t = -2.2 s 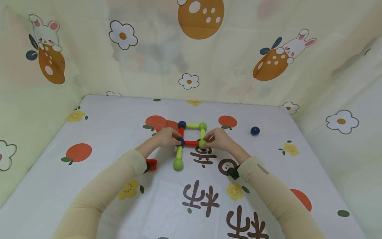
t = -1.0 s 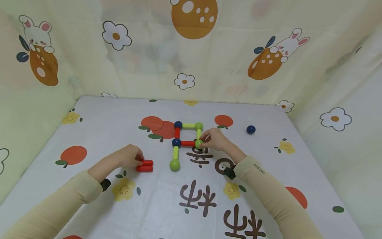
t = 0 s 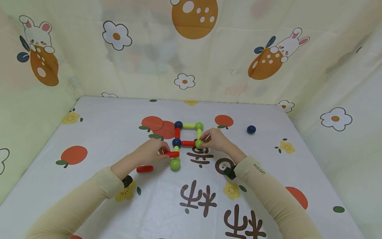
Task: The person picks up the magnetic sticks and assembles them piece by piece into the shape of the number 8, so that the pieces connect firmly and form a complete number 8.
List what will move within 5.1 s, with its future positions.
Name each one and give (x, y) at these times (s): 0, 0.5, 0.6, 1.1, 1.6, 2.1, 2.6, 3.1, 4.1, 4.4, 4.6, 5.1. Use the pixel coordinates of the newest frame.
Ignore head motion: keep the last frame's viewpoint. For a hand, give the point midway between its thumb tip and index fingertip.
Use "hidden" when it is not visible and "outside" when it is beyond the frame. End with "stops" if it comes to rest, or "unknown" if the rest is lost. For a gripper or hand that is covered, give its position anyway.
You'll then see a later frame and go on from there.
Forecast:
red magnetic stick: (171, 154) (187, 159) (188, 161) (188, 164) stops
left hand: (176, 154) (192, 160) (192, 161) (193, 164) (192, 165) (187, 163) stops
right hand: (205, 143) (205, 143) (205, 143) (205, 143) (205, 143) (205, 143) (205, 142) (224, 132) (254, 124) (255, 127) (256, 128) (250, 130)

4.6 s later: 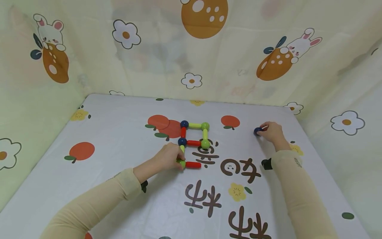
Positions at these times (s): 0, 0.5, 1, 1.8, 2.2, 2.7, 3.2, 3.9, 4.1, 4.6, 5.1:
red magnetic stick: hidden hidden hidden hidden hidden hidden hidden hidden (152, 167) (151, 168) (162, 153)
dark blue magnetic ball: (258, 131) (252, 133) (237, 139) (219, 154) (210, 161) (205, 165) stops
left hand: (191, 163) (191, 163) (191, 163) (192, 163) (191, 163) (191, 163) (191, 163) (175, 162) (164, 165) (157, 168) (169, 156)
right hand: (263, 130) (257, 131) (243, 138) (225, 152) (217, 159) (213, 163) stops

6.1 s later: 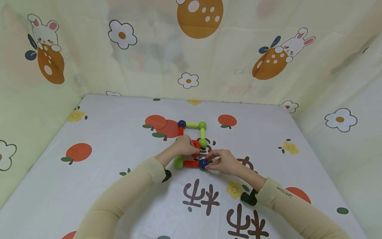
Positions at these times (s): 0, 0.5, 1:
red magnetic stick: (196, 150) (202, 153) (204, 153)

